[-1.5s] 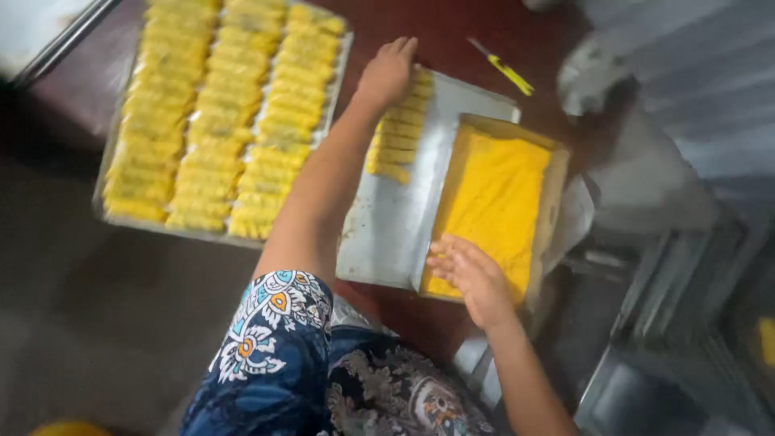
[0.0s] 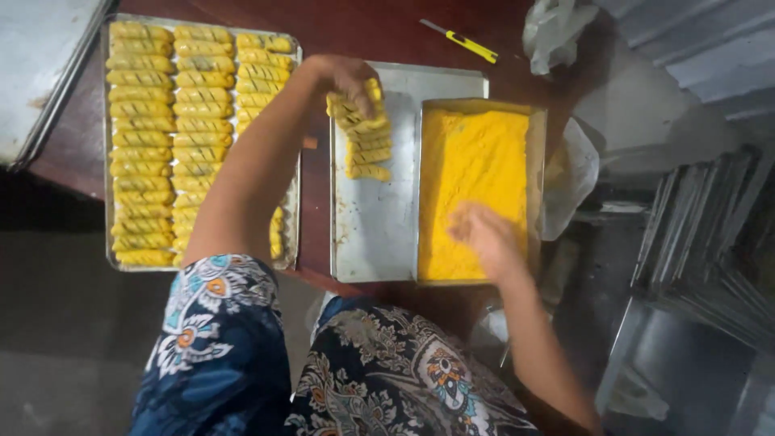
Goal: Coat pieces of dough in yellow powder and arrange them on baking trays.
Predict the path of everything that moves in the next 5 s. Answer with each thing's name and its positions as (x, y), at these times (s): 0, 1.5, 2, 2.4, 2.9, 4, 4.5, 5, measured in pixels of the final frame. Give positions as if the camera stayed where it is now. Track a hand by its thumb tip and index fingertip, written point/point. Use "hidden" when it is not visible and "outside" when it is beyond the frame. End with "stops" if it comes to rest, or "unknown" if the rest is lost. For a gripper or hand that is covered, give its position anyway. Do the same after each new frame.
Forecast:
scored yellow dough roll: (363, 92) hidden hidden hidden hidden (553, 226) (547, 221) (524, 244)
scored yellow dough roll: (356, 105) hidden hidden hidden hidden (532, 231) (524, 227) (504, 249)
scored yellow dough roll: (361, 116) (453, 228) hidden hidden hidden (518, 240) (512, 237) (493, 260)
scored yellow dough roll: (367, 126) (439, 230) (452, 224) (461, 220) hidden (503, 249) (500, 248) (482, 271)
left hand: (366, 125)/(377, 101) (343, 212)/(347, 158) (336, 226)/(343, 171) (336, 240)/(352, 181) (350, 231)/(364, 180) (486, 252)/(500, 203) (475, 245)/(475, 197) (476, 246)/(470, 207)
right hand: (473, 215)/(462, 206) (450, 263)/(450, 221) (426, 256)/(436, 212) (463, 229)/(466, 200) (441, 242)/(454, 200) (580, 230)/(520, 209) (591, 231)/(539, 201) (569, 238)/(518, 217)

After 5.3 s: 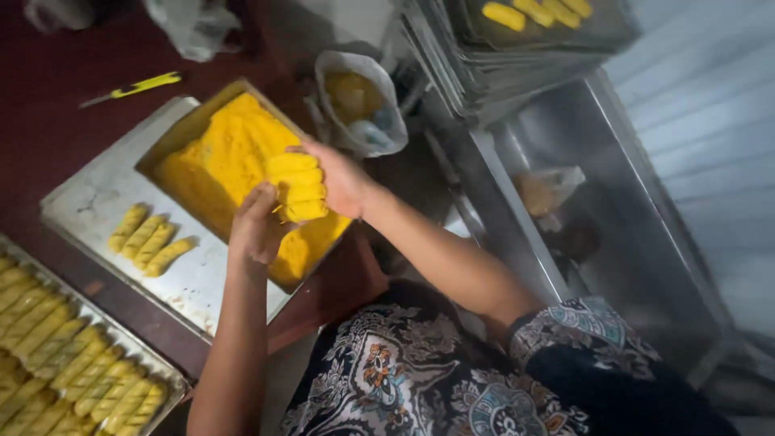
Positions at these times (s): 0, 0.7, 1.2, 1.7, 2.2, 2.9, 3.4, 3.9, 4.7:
scored yellow dough roll: (292, 163) (396, 139) (567, 129) (757, 118) (744, 119) (747, 109) (750, 102) stops
scored yellow dough roll: (297, 179) (416, 157) (603, 154) (661, 138) (686, 130) (677, 118) (679, 91) outside outside
scored yellow dough roll: (302, 194) (404, 175) (558, 170) (599, 162) (619, 156) (615, 147) (626, 121) (626, 23) outside
scored yellow dough roll: (305, 211) (402, 190) (541, 181) (586, 176) (603, 170) (596, 164) (605, 139) (609, 46) (585, 21)
scored yellow dough roll: (578, 5) (578, 5) (578, 5) (578, 5) (578, 5) (737, 78) (711, 93) stops
left hand: (270, 188)/(279, 182) (378, 150)/(391, 143) (550, 144)/(546, 143) (583, 135)/(583, 131) (602, 128)/(598, 122) (597, 121)/(595, 116) (609, 89)/(611, 92) outside outside
right hand: (314, 137)/(289, 149) (414, 127)/(384, 128) (558, 143)/(548, 130) (757, 107)/(733, 101) (731, 112)/(729, 108) (697, 94)/(709, 78) (640, 117)/(627, 77) (627, 3)/outside (590, 13)/outside

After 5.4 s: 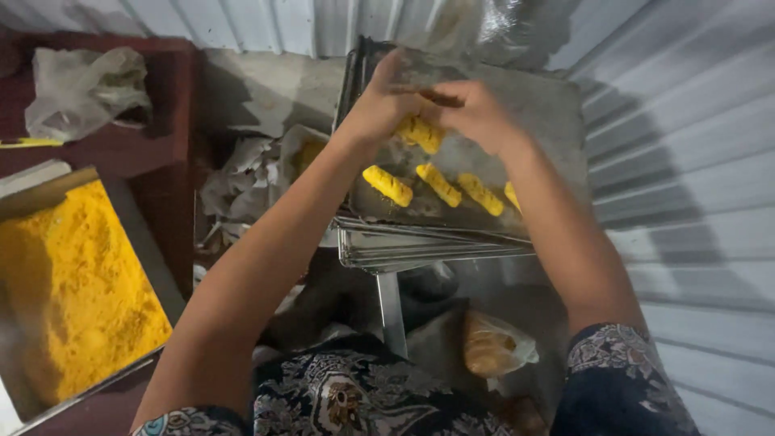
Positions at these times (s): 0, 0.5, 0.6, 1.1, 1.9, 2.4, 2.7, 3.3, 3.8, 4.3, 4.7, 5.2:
scored yellow dough roll: (425, 133) (445, 129) (445, 130) (456, 128) (456, 128) (456, 128) (456, 128) (456, 128) (456, 128) hidden hidden hidden
scored yellow dough roll: (409, 131) (415, 134) (417, 132) (469, 112) (492, 132) (459, 129) (499, 139) (495, 136) hidden hidden hidden hidden
scored yellow dough roll: hidden hidden hidden hidden hidden hidden hidden hidden hidden outside (28, 296) (5, 348)
scored yellow dough roll: hidden hidden hidden hidden hidden hidden hidden hidden hidden (12, 282) (44, 305) (17, 352)
scored yellow dough roll: hidden hidden hidden hidden hidden hidden hidden hidden hidden (26, 292) (34, 325) outside
left hand: (424, 103)/(401, 51) (413, 108)/(401, 63) (412, 102)/(403, 64) (466, 86)/(464, 62) (471, 120)/(493, 99) (433, 127)/(441, 116) (446, 117)/(475, 94) (465, 136)/(479, 109) (220, 284)/(207, 250) outside (35, 315)/(28, 301) (25, 377)/(7, 347)
right hand: (425, 113)/(415, 96) (451, 125)/(444, 120) (444, 132)/(446, 126) (481, 138)/(487, 100) (492, 150)/(511, 128) (460, 148)/(478, 137) (508, 137)/(525, 119) (502, 152)/(515, 145) (252, 205)/(237, 179) (103, 387)/(86, 367) (113, 372)/(105, 357) (100, 377)/(96, 362)

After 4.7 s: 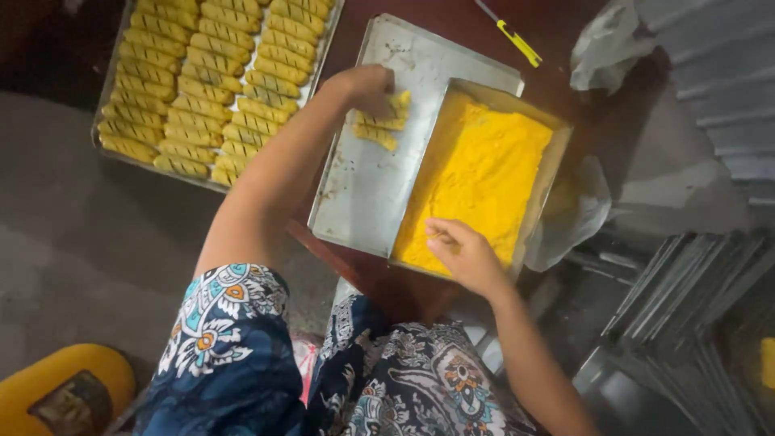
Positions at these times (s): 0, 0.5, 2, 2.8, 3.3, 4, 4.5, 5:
scored yellow dough roll: (375, 136) (370, 144) (521, 217) (505, 202) (416, 151) (316, 175) (365, 174) (559, 260)
scored yellow dough roll: (395, 99) (371, 126) (486, 164) (507, 163) (554, 164) hidden hidden (653, 269)
scored yellow dough roll: (390, 113) (368, 134) (473, 182) (497, 177) (542, 175) hidden hidden (633, 274)
scored yellow dough roll: (381, 122) (366, 139) (471, 198) (490, 190) (531, 181) hidden hidden (615, 279)
left hand: (382, 113)/(383, 96) (354, 152)/(368, 123) (482, 173)/(487, 149) (463, 207)/(460, 190) (378, 173)/(376, 155) (301, 189)/(299, 171) (349, 185)/(346, 166) (508, 227)/(506, 217)
right hand: (431, 243)/(429, 224) (424, 237)/(422, 218) (542, 184)/(468, 165) (555, 194)/(495, 166) (581, 194)/(553, 165) (417, 217)/(438, 176) (524, 208)/(497, 189) (722, 296)/(640, 245)

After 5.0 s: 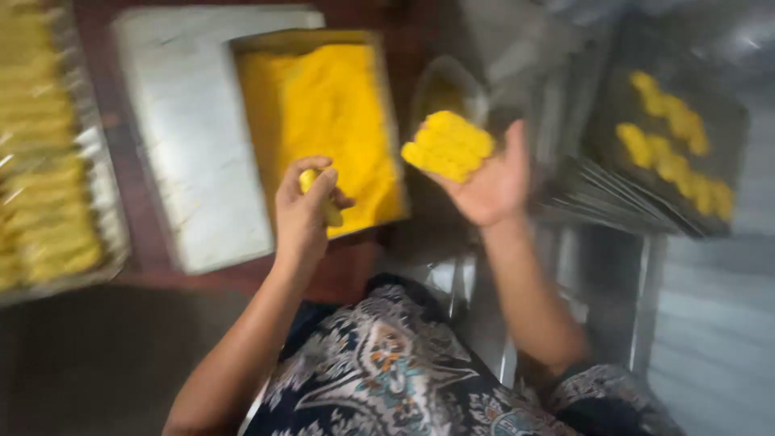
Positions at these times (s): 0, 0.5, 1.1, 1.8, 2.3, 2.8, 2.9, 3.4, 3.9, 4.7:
scored yellow dough roll: (321, 197) (509, 204) (594, 195) (599, 192) (508, 188) (298, 187) (283, 197) (306, 208) (316, 195) (686, 92)
scored yellow dough roll: (460, 132) outside (766, 185) (728, 194) stops
scored yellow dough roll: (449, 147) outside (767, 190) (725, 199) stops
scored yellow dough roll: (436, 161) outside (765, 193) (716, 212) stops
left hand: (331, 173)/(325, 164) (496, 185)/(498, 172) (580, 174)/(582, 162) (570, 172)/(571, 154) (481, 167)/(474, 148) (163, 264)/(134, 240) (146, 266)/(127, 244) (302, 207)/(313, 183) (291, 197)/(292, 189) (636, 71)/(626, 60)
right hand: (520, 119)/(444, 116) outside/(766, 160) (770, 185)/(733, 166) (750, 183)/(718, 179) (488, 212)/(495, 175) (308, 186)/(300, 163) (299, 208)/(289, 179) (332, 203)/(325, 197) (328, 202)/(317, 194) (642, 103)/(649, 94)

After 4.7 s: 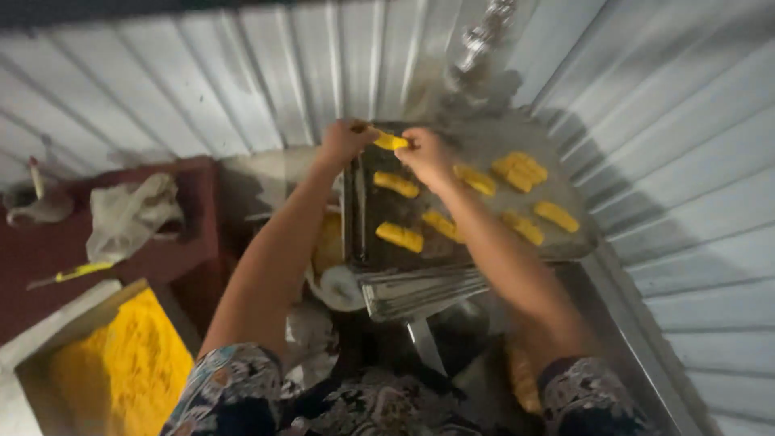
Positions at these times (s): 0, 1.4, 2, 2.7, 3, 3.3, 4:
scored yellow dough roll: (386, 139) (425, 166) stops
scored yellow dough roll: (528, 166) (512, 177) (547, 183) (550, 196) (552, 202) (554, 209) (554, 209)
scored yellow dough roll: (519, 172) (519, 172) (520, 198) (515, 194) (516, 192) (523, 195) (566, 200)
scored yellow dough roll: (511, 177) (511, 177) (511, 177) (511, 177) (511, 177) (513, 213) (511, 220)
left hand: (375, 134)/(369, 129) (497, 176)/(499, 157) (498, 190)/(497, 177) (491, 206)/(500, 181) (490, 208)/(496, 190) (485, 204)/(493, 194) (499, 220)/(511, 215)
right hand: (397, 150)/(403, 137) (512, 184)/(519, 180) (540, 183)/(545, 190) (516, 194)/(522, 191) (506, 200)/(511, 191) (515, 201)/(518, 190) (557, 190)/(558, 182)

